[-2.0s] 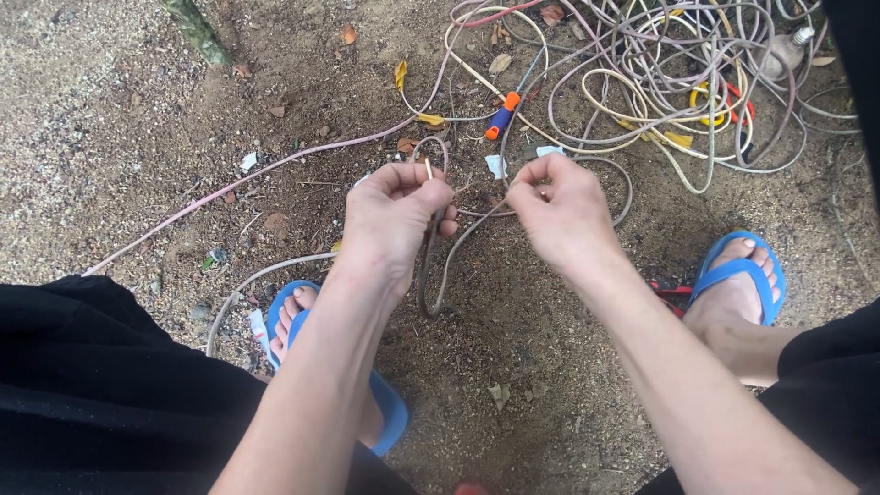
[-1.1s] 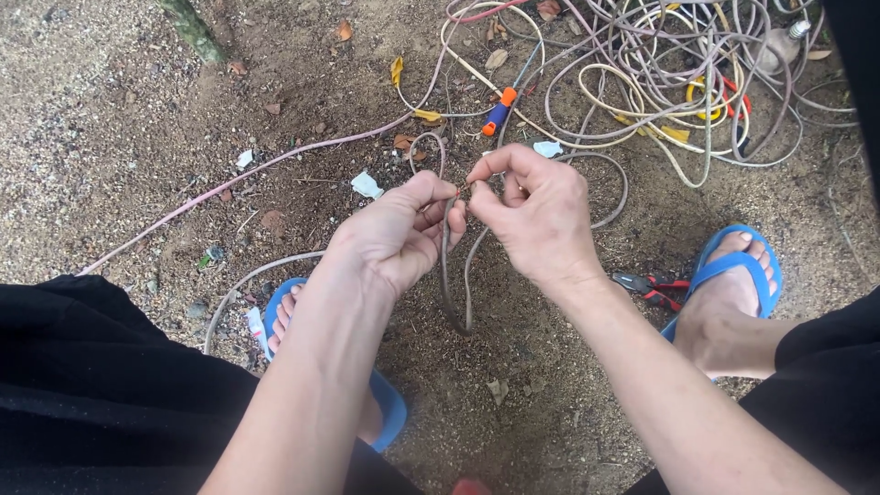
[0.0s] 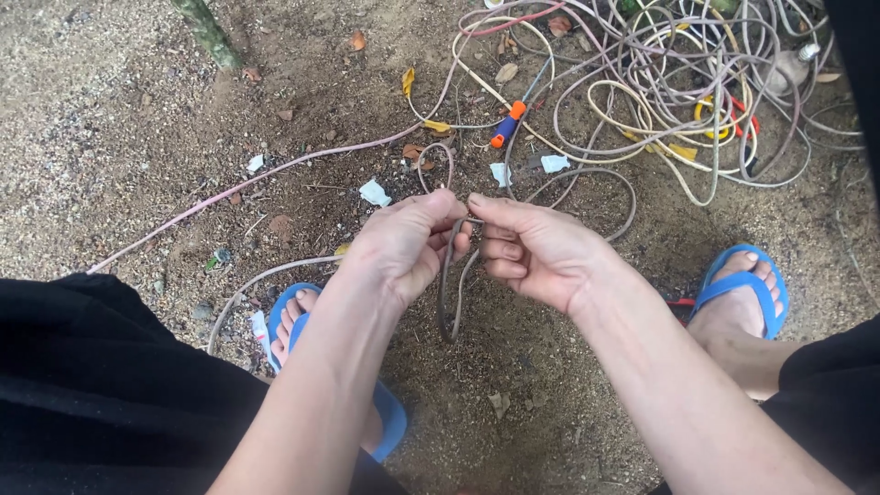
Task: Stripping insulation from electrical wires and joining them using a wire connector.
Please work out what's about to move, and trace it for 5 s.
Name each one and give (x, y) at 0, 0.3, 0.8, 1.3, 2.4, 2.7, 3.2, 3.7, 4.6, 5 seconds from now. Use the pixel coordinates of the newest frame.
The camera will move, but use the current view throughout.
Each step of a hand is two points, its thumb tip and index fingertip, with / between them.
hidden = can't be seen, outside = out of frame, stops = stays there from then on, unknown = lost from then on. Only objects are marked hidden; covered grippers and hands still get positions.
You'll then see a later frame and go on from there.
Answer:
grey electrical cable: (445, 272) (449, 275) (453, 276) (455, 279) (441, 297) (446, 289) (454, 286) (456, 281) (459, 275) (466, 270)
left hand: (465, 209)/(456, 203) (475, 208)/(469, 206) (491, 201)/(491, 206) (487, 209)/(492, 216) (478, 226)/(480, 230) (484, 219)/(481, 228) (495, 212)/(489, 220) (490, 218)/(485, 226) (480, 201)/(475, 212) (487, 188)/(485, 202)
right hand: (459, 195)/(477, 211) (474, 195)/(495, 212) (492, 185)/(494, 198) (498, 182)/(500, 199) (481, 204)/(490, 218) (477, 204)/(492, 214) (494, 199)/(506, 210) (478, 197)/(480, 219) (471, 185)/(481, 213) (480, 188)/(479, 206)

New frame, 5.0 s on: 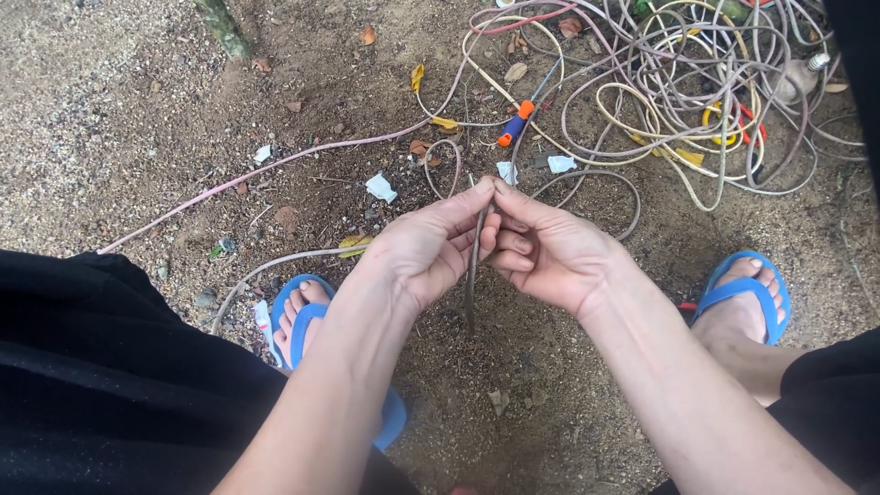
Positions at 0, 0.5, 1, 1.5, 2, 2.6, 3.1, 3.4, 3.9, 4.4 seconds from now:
grey electrical cable: (473, 264) (473, 264) (471, 275) (465, 272) (470, 263) (471, 275) (466, 278) (467, 269) (462, 278) (460, 272)
left hand: (497, 183)/(494, 197) (499, 188)/(494, 201) (499, 204)/(494, 215) (495, 196)/(490, 205) (494, 177)/(488, 196) (500, 192)/(497, 202) (490, 206)/(487, 217) (495, 196)/(490, 211) (493, 203)/(486, 214) (490, 205)/(484, 216)
right hand: (490, 182)/(489, 200) (494, 182)/(504, 205) (495, 188)/(511, 209) (510, 178)/(505, 191) (486, 185)/(483, 197) (499, 182)/(497, 196) (483, 193)/(485, 207) (496, 194)/(501, 205) (500, 204)/(494, 204) (492, 200)/(489, 211)

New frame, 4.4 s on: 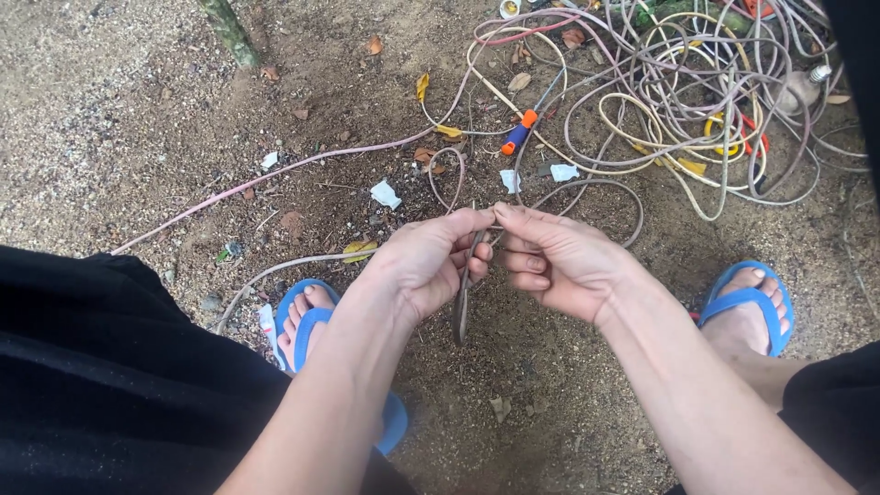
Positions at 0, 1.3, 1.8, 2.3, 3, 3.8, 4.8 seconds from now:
grey electrical cable: (463, 279) (458, 290) (455, 294) (454, 291) (470, 280) (483, 256) (481, 254)
brass plug pin: (474, 206) (488, 205) hidden hidden hidden (469, 175) (481, 177)
left hand: (494, 214)/(488, 225) (504, 229)/(498, 225) (502, 219)/(491, 227) (490, 221)/(479, 230) (503, 207)/(504, 214) (484, 191)/(499, 193) (491, 192)/(496, 188)
right hand: (496, 209)/(492, 219) (505, 205)/(515, 222) (503, 208)/(511, 220) (490, 211)/(498, 224) (514, 188)/(515, 195) (503, 182)/(486, 184) (506, 179)/(502, 189)

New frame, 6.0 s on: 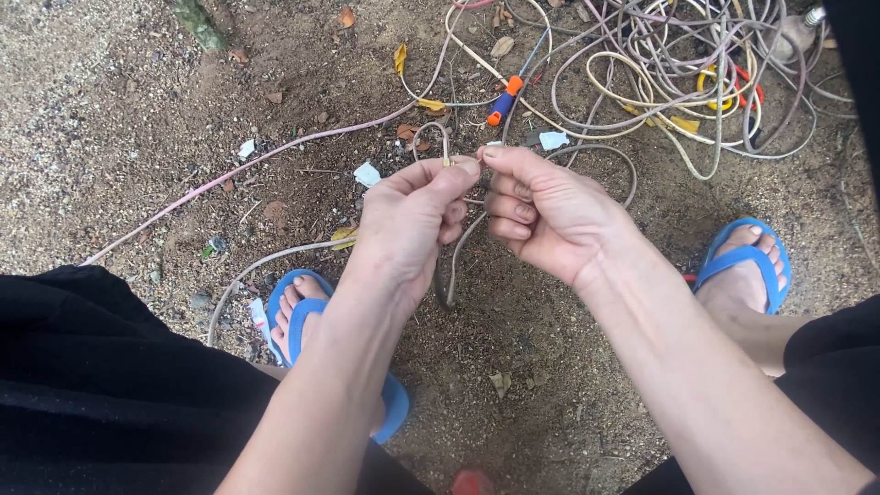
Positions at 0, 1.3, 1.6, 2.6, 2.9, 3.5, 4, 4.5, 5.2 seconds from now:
grey electrical cable: (440, 268) (425, 259) (463, 195) (410, 258) (465, 198) (413, 242) (501, 165) (419, 254) (512, 158)
brass plug pin: (445, 151) (430, 159) (446, 139) (418, 161) (433, 155) (429, 153) (454, 158) (437, 157) (452, 156)
left hand: (478, 167)/(475, 170) (456, 176)/(456, 185) (460, 176)/(463, 167) (456, 173)/(450, 188) (456, 185)/(454, 185) (458, 180)/(462, 181) (468, 189)/(460, 184) (461, 171)/(459, 192) (467, 190)/(462, 188)
right hand: (482, 151)/(486, 158) (485, 174)/(474, 168) (487, 175)/(483, 184) (482, 187)/(465, 175) (479, 191)/(464, 189) (481, 179)/(474, 171) (484, 190)/(506, 202) (477, 169)/(474, 164) (486, 174)/(493, 194)

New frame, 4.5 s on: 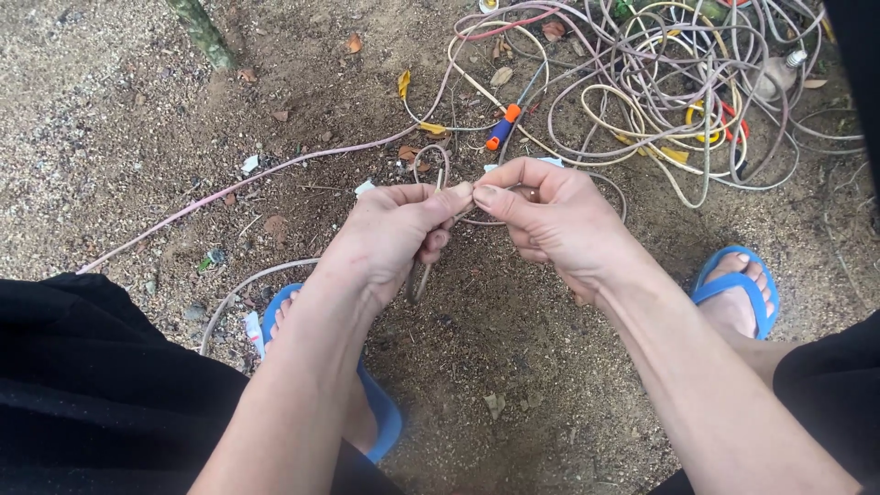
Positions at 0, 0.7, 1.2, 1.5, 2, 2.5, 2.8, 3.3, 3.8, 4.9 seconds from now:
grey electrical cable: (419, 272) (511, 183) (503, 187) (499, 187) (502, 190) (490, 195) (494, 193) (427, 220) (447, 236) (448, 233)
brass plug pin: (440, 180) (455, 180) (452, 184) (448, 188) (454, 192) (456, 181) (456, 183) (412, 144) (435, 157) (448, 159)
left hand: (463, 194)/(460, 214) (468, 212)/(463, 211) (465, 217)/(461, 212) (462, 223)/(459, 221) (467, 227)/(463, 224) (469, 215)/(465, 213) (470, 214)/(467, 210) (425, 170)/(439, 151) (448, 185)/(449, 166) (456, 189)/(452, 171)
right hand: (478, 192)/(475, 188) (487, 198)/(493, 217) (485, 208)/(489, 225) (480, 215)/(490, 233) (483, 212)/(500, 219) (485, 201)/(496, 209) (488, 201)/(503, 209) (538, 221)/(529, 189) (496, 155)/(489, 161) (503, 182)/(476, 163)

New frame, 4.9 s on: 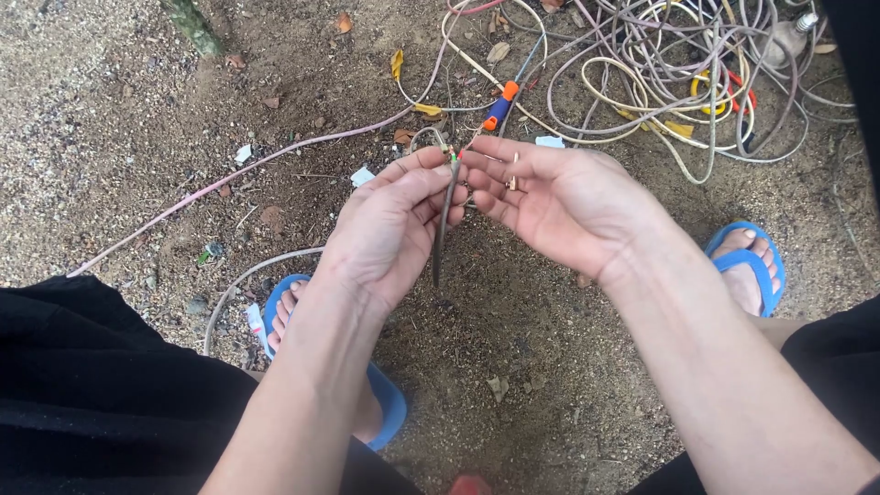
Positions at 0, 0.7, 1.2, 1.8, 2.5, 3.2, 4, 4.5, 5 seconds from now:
grey electrical cable: (444, 220) (449, 226) (454, 229) (452, 233) (448, 238) stops
brass plug pin: (441, 143) (449, 135) (457, 143) (455, 150) (456, 155) (449, 156) (442, 153) (439, 165) (436, 157)
brass plug pin: (514, 172) (509, 142) (493, 145) (488, 154) (490, 156) (485, 159) (477, 156) stops
left hand: (451, 174)/(446, 155) (459, 168)/(468, 154) (466, 175)/(472, 157) (476, 173)/(468, 161) (482, 178)/(465, 164) (479, 169)/(471, 171) (469, 169)/(469, 163) (464, 179)/(461, 184) (464, 171)/(466, 163)
right hand: (500, 165)/(471, 146) (515, 134)/(502, 120) (504, 147)/(498, 132) (493, 153)/(494, 141) (494, 152)/(493, 133) (489, 157)/(487, 140) (479, 150)/(479, 143) (463, 170)/(456, 164) (472, 156)/(473, 151)

